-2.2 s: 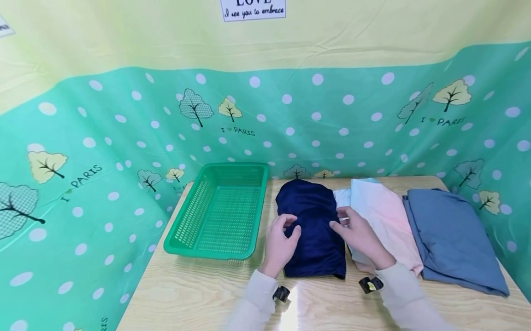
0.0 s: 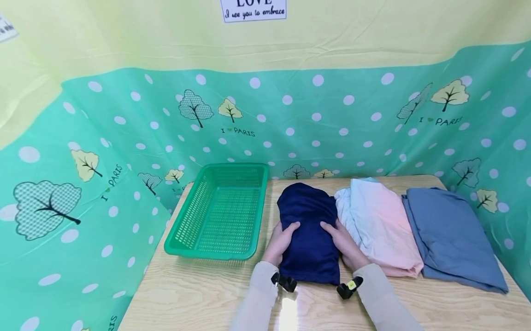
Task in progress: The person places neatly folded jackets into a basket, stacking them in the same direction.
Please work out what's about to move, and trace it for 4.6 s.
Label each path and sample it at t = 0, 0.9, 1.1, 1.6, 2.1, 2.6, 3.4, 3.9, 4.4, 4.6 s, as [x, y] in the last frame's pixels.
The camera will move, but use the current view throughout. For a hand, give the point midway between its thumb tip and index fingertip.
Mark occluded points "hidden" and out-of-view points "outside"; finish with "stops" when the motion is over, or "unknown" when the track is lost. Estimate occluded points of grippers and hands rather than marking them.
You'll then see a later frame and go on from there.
folded navy jacket: [309, 232] [305, 235] [305, 236] [305, 237] [305, 233] [304, 229] [286, 217] [262, 211] [239, 207] [233, 206]
left hand: [294, 219] [290, 219] [293, 221] [292, 223] [293, 218] [284, 210] [265, 196] [244, 192] [224, 190] [219, 189]
right hand: [324, 217] [320, 221] [319, 219] [318, 217] [320, 213] [320, 207] [303, 194] [280, 188] [257, 192] [250, 191]

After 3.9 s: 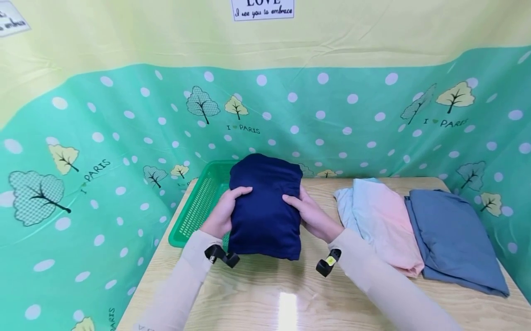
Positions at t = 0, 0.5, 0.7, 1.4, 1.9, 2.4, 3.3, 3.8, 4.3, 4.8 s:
folded navy jacket: [265, 206] [243, 202] [237, 201] [225, 201] [227, 201] [228, 205] [230, 206] stops
left hand: [248, 187] [229, 185] [224, 184] [212, 186] [215, 189] [217, 194] [208, 199] [212, 219] [211, 221] [220, 200]
right hand: [284, 185] [261, 188] [254, 187] [241, 188] [244, 188] [243, 191] [229, 205] [223, 222] [221, 238] [243, 223]

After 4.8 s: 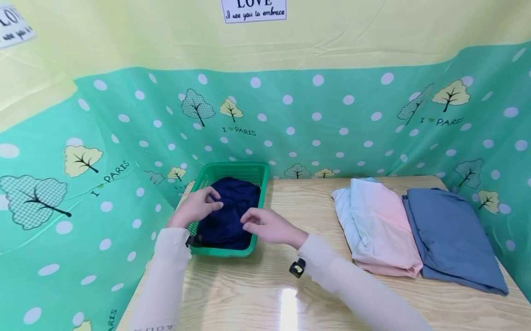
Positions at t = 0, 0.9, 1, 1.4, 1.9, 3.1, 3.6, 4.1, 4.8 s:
folded pink and light blue jacket: [378, 227] [378, 227] [378, 227] [378, 227] [378, 227] [366, 227] [358, 229] [355, 230] [351, 231]
left hand: [217, 203] [259, 213] [268, 218] [311, 233] [354, 238] [343, 227] [336, 225] [331, 224] [339, 223]
right hand: [238, 227] [359, 210] [368, 211] [394, 218] [399, 223] [388, 225] [375, 226] [368, 228] [367, 226]

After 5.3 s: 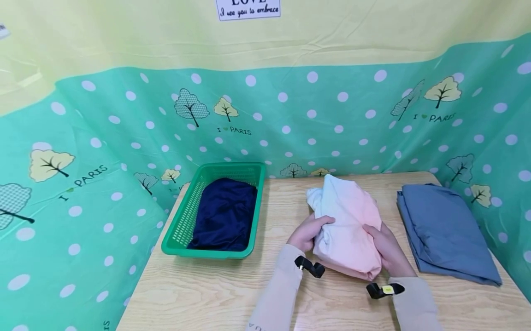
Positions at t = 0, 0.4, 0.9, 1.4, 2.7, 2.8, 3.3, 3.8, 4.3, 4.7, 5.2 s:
folded pink and light blue jacket: [347, 227] [343, 225] [336, 220] [328, 218] [305, 208] [301, 207] [281, 206] [264, 204] [254, 198] [241, 196] [228, 197]
left hand: [334, 217] [330, 215] [322, 213] [313, 209] [285, 198] [281, 197] [261, 196] [244, 195] [232, 192] [221, 190] [210, 191]
right hand: [365, 219] [363, 216] [356, 211] [350, 208] [327, 197] [323, 196] [301, 196] [284, 197] [273, 192] [261, 190] [247, 188]

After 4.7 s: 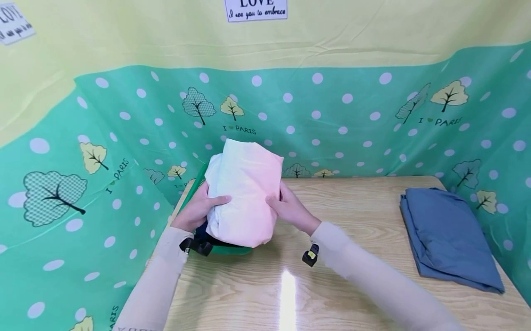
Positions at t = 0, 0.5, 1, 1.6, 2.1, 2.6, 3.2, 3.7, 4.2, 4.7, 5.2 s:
folded pink and light blue jacket: [244, 193] [231, 193] [227, 195] [227, 197] [228, 201] [227, 206] stops
left hand: [225, 186] [214, 188] [209, 188] [210, 193] [211, 196] [210, 202] [201, 198] [217, 207] [219, 210] [220, 215] [216, 203]
right hand: [263, 187] [250, 186] [245, 187] [242, 189] [247, 187] [245, 190] [237, 209] [234, 220] [234, 221] [242, 218] [292, 202]

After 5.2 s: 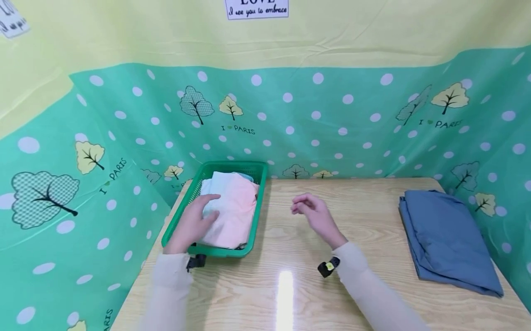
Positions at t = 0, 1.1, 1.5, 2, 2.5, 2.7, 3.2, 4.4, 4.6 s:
folded gray-blue jacket: [449, 242] [449, 242] [449, 242] [441, 237] [429, 237] [421, 237] [411, 238] [389, 239] [387, 237]
left hand: [214, 204] [332, 238] [366, 247] [375, 240] [379, 229] [381, 228] [387, 228] [383, 230] [378, 227]
right hand: [292, 204] [436, 217] [476, 224] [485, 239] [463, 237] [453, 235] [443, 235] [408, 236] [405, 233]

